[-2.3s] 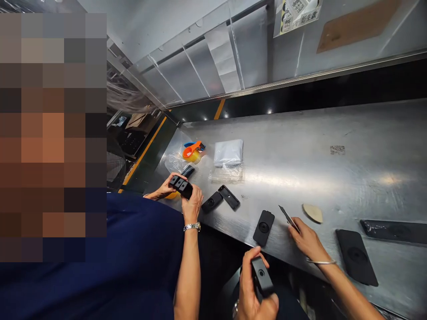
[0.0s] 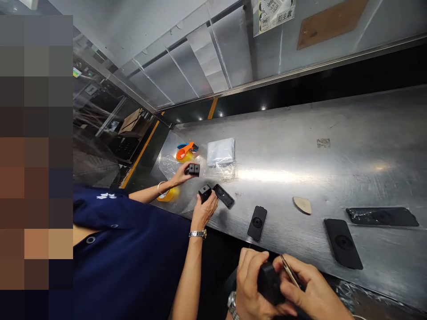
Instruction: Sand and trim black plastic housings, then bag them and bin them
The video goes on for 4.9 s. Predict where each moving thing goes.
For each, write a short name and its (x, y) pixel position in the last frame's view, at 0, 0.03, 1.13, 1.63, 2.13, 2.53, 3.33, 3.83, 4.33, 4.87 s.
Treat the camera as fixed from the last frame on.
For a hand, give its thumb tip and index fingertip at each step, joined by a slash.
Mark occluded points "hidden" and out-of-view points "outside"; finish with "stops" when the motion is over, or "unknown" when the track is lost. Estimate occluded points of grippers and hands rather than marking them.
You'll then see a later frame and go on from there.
black plastic Bosch housing: (270, 283) (270, 282) (259, 263) (276, 279) (279, 294) (282, 295) (288, 301) (277, 281) (277, 280) (280, 282)
cream-handled utility knife: (292, 274) (291, 274) outside (315, 293) (322, 312) (325, 312) (313, 287) (312, 290) (312, 282) (310, 268)
left hand: (292, 313)/(269, 256) (291, 308)/(269, 255) (216, 213)/(219, 197) (278, 294)/(262, 248) (210, 207)/(216, 205) (253, 253)/(243, 233) (282, 305)/(277, 267) (291, 301)/(269, 252) (289, 300)/(272, 251) (287, 299)/(271, 253)
right hand: (279, 284)/(279, 283) (276, 285)/(277, 281) outside/(293, 301) (289, 294)/(283, 276) (294, 311)/(290, 290) (305, 315)/(289, 303) (289, 284)/(295, 304) (287, 284)/(275, 282) (286, 277)/(276, 276) (288, 264)/(285, 280)

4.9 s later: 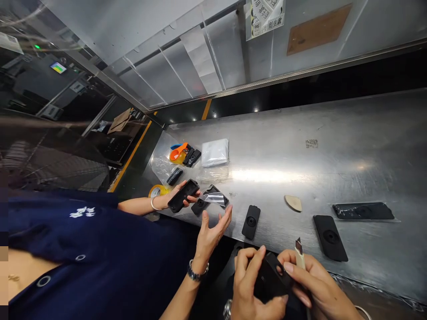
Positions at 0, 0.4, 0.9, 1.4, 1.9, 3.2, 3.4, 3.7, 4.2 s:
black plastic Bosch housing: (274, 277) (269, 275) (274, 287) (278, 277) (275, 271) (254, 241) (254, 237) (253, 234) (252, 231)
cream-handled utility knife: (301, 262) (294, 270) (304, 285) (326, 275) (309, 275) (279, 239) (278, 234) (272, 231) (268, 222)
left hand: (281, 294)/(264, 249) (275, 280)/(256, 248) (270, 289)/(266, 267) (257, 279)/(254, 250) (201, 230)/(214, 223) (205, 224)/(211, 218) (205, 223)/(212, 215) (204, 223)/(218, 216) (207, 215)/(226, 224)
right hand: (281, 260)/(278, 275) (275, 275)/(268, 259) (284, 295)/(274, 266) (312, 283)/(300, 257) (307, 271)/(296, 248) (274, 226)/(267, 222) (272, 221)/(265, 218) (266, 218)/(259, 216) (262, 212)/(256, 213)

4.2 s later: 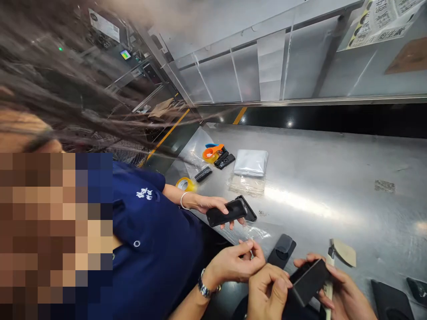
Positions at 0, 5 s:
black plastic Bosch housing: (308, 283) (295, 277)
left hand: (249, 239)/(270, 257) (238, 221)/(247, 212)
right hand: (321, 262)/(310, 258) (307, 263)/(285, 242)

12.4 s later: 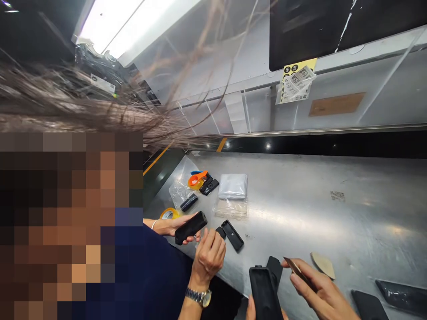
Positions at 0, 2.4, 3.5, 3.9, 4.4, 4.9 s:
black plastic Bosch housing: (264, 293) (259, 286) (258, 284) (255, 282) (254, 281) (259, 285)
cream-handled utility knife: (297, 272) hidden (304, 299) (299, 297) (302, 288) (306, 292)
left hand: (223, 244)/(227, 234) (218, 255)/(219, 254) (221, 253)/(221, 247) (215, 250)/(219, 250) (214, 243)/(218, 240) (218, 247)/(218, 248)

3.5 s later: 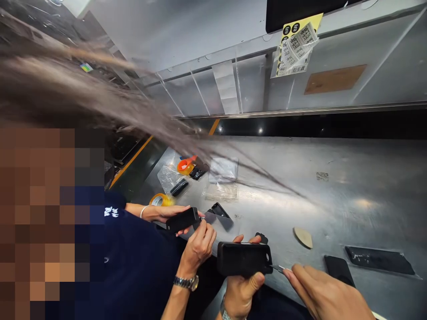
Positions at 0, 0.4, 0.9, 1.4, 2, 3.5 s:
black plastic Bosch housing: (244, 259) (242, 258) (241, 257) (245, 260) (250, 265) (251, 273)
cream-handled utility knife: (286, 271) (281, 269) (285, 261) (288, 266) (290, 271) (286, 270)
left hand: (210, 234)/(210, 229) (204, 232)/(208, 231) (203, 226)/(207, 223) (207, 229)/(207, 230) (204, 233)/(206, 227) (220, 242)/(221, 234)
right hand: (287, 278)/(301, 290) (282, 269)/(297, 290) (288, 271)/(285, 271) (291, 269)/(299, 280) (294, 275)/(303, 286) (286, 273)/(294, 292)

